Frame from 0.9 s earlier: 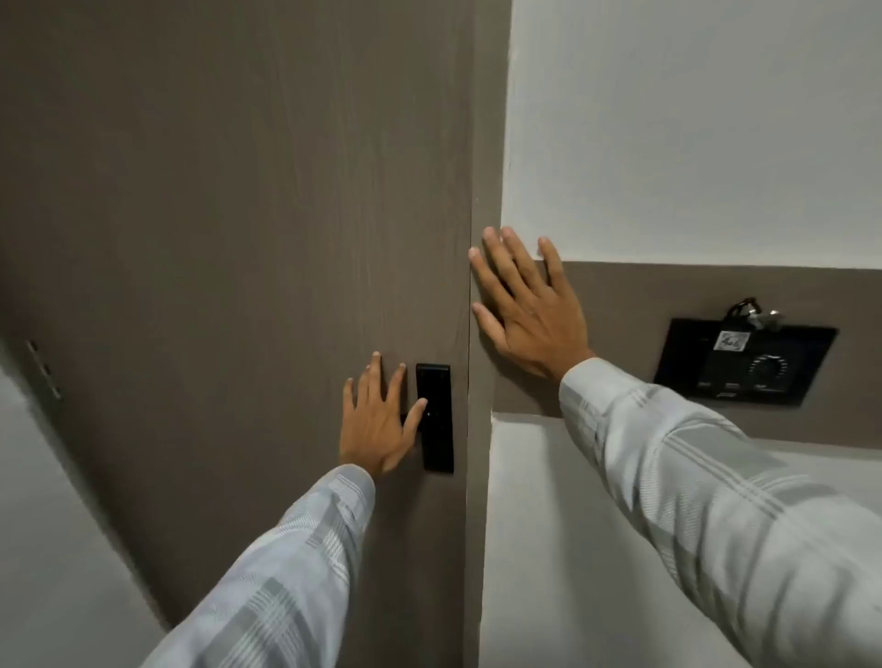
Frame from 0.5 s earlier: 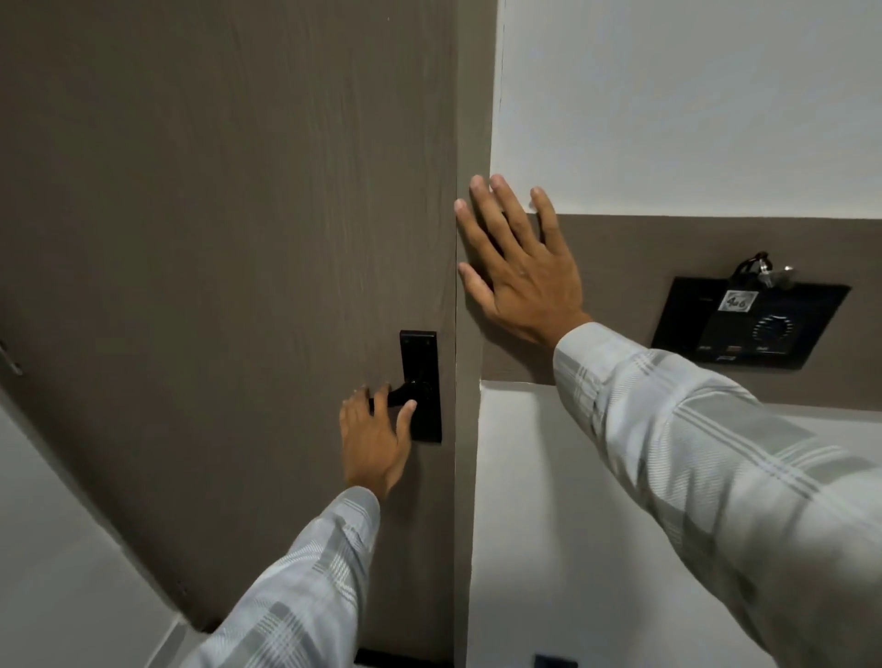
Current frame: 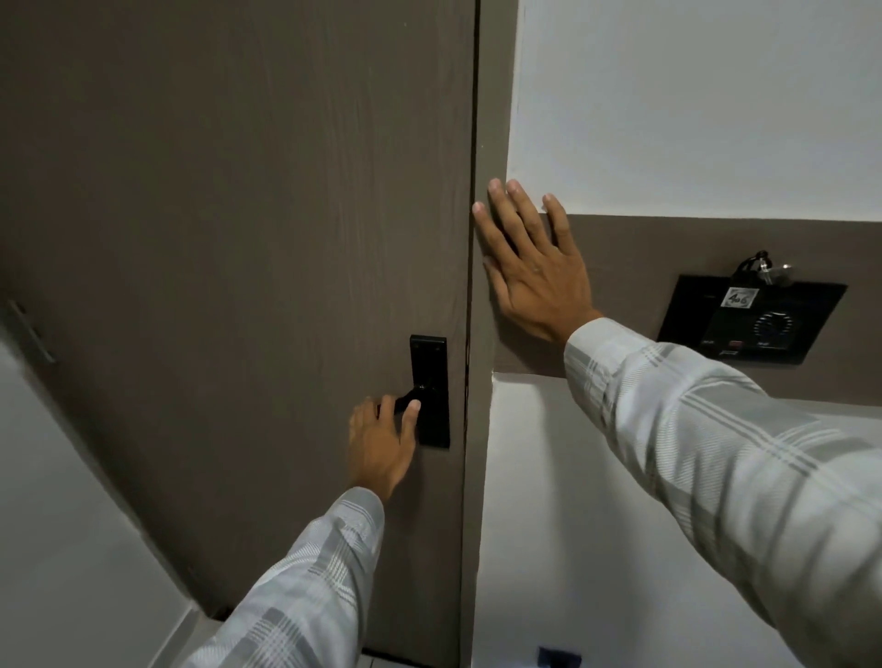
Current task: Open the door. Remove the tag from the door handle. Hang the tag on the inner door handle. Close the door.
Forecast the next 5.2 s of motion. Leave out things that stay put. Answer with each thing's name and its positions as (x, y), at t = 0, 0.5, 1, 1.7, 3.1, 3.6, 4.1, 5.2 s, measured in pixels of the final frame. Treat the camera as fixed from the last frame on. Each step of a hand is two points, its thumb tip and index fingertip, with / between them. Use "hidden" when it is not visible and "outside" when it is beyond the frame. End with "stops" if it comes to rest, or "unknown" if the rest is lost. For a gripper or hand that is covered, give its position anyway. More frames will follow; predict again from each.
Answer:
brown wooden door with black handle: (283, 289) (249, 293) (254, 351) (176, 437) hidden hidden hidden (160, 394)
white door hanger tag: hidden hidden hidden (330, 545) outside outside outside hidden
left hand: (412, 405)/(400, 408) (384, 422)/(368, 419) (346, 489)/(309, 442) (335, 609)/(282, 525) outside outside outside/(877, 552) (238, 524)/(187, 442)
right hand: (493, 249)/(486, 195) (497, 261)/(491, 198) (453, 428)/(444, 385) (319, 521)/(312, 527) outside outside outside (210, 364)/(263, 206)

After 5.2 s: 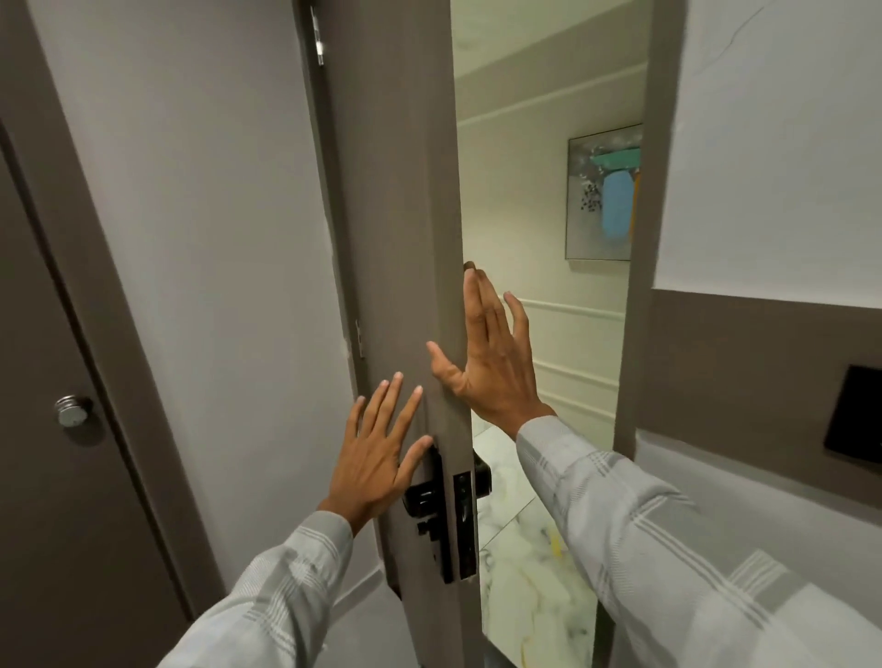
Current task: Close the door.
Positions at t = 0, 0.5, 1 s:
brown wooden door with black handle: (411, 365) (464, 332) (472, 306)
left hand: (425, 436)/(415, 388) (538, 411)/(530, 368) (568, 396)/(561, 357)
right hand: (432, 342)/(470, 276) (565, 307)/(570, 259) (593, 293)/(613, 250)

